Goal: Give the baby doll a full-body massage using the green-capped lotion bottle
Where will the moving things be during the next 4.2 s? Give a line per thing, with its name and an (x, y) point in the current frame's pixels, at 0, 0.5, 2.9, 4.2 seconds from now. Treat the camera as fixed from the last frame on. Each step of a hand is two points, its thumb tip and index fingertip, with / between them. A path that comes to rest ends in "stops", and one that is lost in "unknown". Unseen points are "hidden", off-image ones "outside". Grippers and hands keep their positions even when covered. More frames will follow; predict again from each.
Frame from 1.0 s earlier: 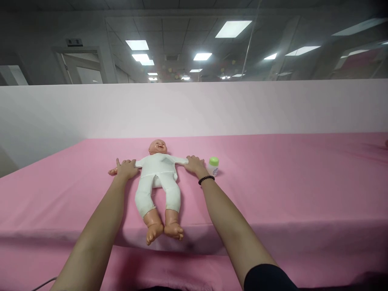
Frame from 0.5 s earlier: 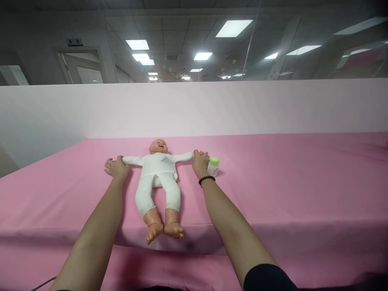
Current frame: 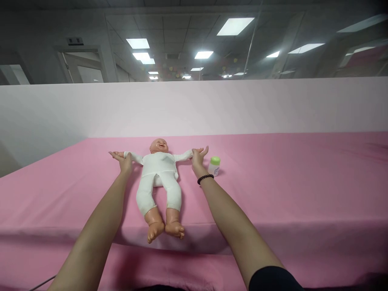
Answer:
left hand: (131, 154)/(110, 149) (149, 159)/(149, 151) (137, 150)/(134, 147) (137, 150)/(133, 148)
right hand: (194, 146)/(199, 146) (169, 157)/(166, 148) (185, 149)/(188, 148) (187, 147)/(188, 147)

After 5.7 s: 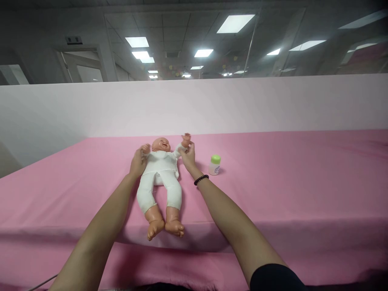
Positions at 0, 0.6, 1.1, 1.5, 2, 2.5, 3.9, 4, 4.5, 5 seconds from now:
left hand: (146, 158)/(145, 149) (144, 154)/(139, 146) (136, 152)/(134, 151) (150, 162)/(150, 155) (140, 152)/(138, 149) (137, 151)/(135, 150) (122, 153)/(122, 155) stops
right hand: (179, 147)/(183, 143) (178, 146)/(180, 142) (190, 147)/(191, 148) (168, 156)/(170, 154) (183, 146)/(185, 144) (189, 146)/(190, 146) (201, 147)/(199, 149) stops

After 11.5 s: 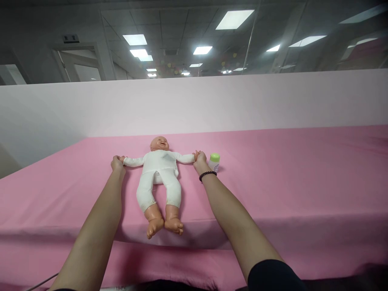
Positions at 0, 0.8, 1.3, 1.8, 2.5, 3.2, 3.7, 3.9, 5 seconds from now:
left hand: (120, 152)/(121, 154) (120, 152)/(121, 154) (119, 152)/(122, 154) (123, 150)/(121, 151) (141, 154)/(138, 146) (147, 154)/(146, 155) (132, 147)/(124, 143) (134, 149)/(132, 143) (137, 146)/(129, 142)

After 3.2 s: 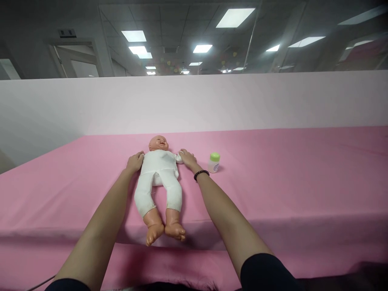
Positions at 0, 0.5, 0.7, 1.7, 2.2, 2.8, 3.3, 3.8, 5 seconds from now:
left hand: (145, 153)/(145, 154) (130, 146)/(123, 142) (133, 148)/(131, 142) (135, 145)/(127, 141) (140, 149)/(139, 150) (133, 146)/(129, 145) (136, 163)/(138, 156) (139, 167)/(140, 160) (136, 149)/(133, 148)
right hand: (178, 152)/(180, 152) (184, 141)/(181, 141) (182, 146)/(179, 140) (182, 142)/(182, 137) (180, 146)/(181, 146) (183, 142)/(183, 141) (185, 163)/(177, 158) (186, 167)/(177, 161) (180, 147)/(181, 148)

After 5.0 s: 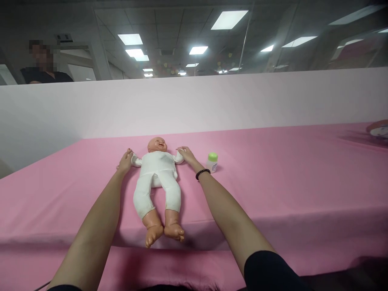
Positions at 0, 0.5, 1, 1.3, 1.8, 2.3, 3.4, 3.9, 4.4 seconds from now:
left hand: (134, 151)/(131, 150) (135, 163)/(136, 155) (136, 173)/(139, 165) (134, 152)/(127, 146) (135, 154)/(134, 153) (132, 152)/(125, 147) (132, 173)/(139, 170) (123, 151)/(124, 152) (119, 155)/(120, 157)
right hand: (178, 148)/(179, 149) (184, 162)/(174, 155) (183, 171)/(178, 168) (180, 148)/(181, 139) (178, 149)/(178, 149) (180, 146)/(180, 146) (188, 174)/(175, 169) (187, 138)/(184, 140) (189, 144)/(187, 147)

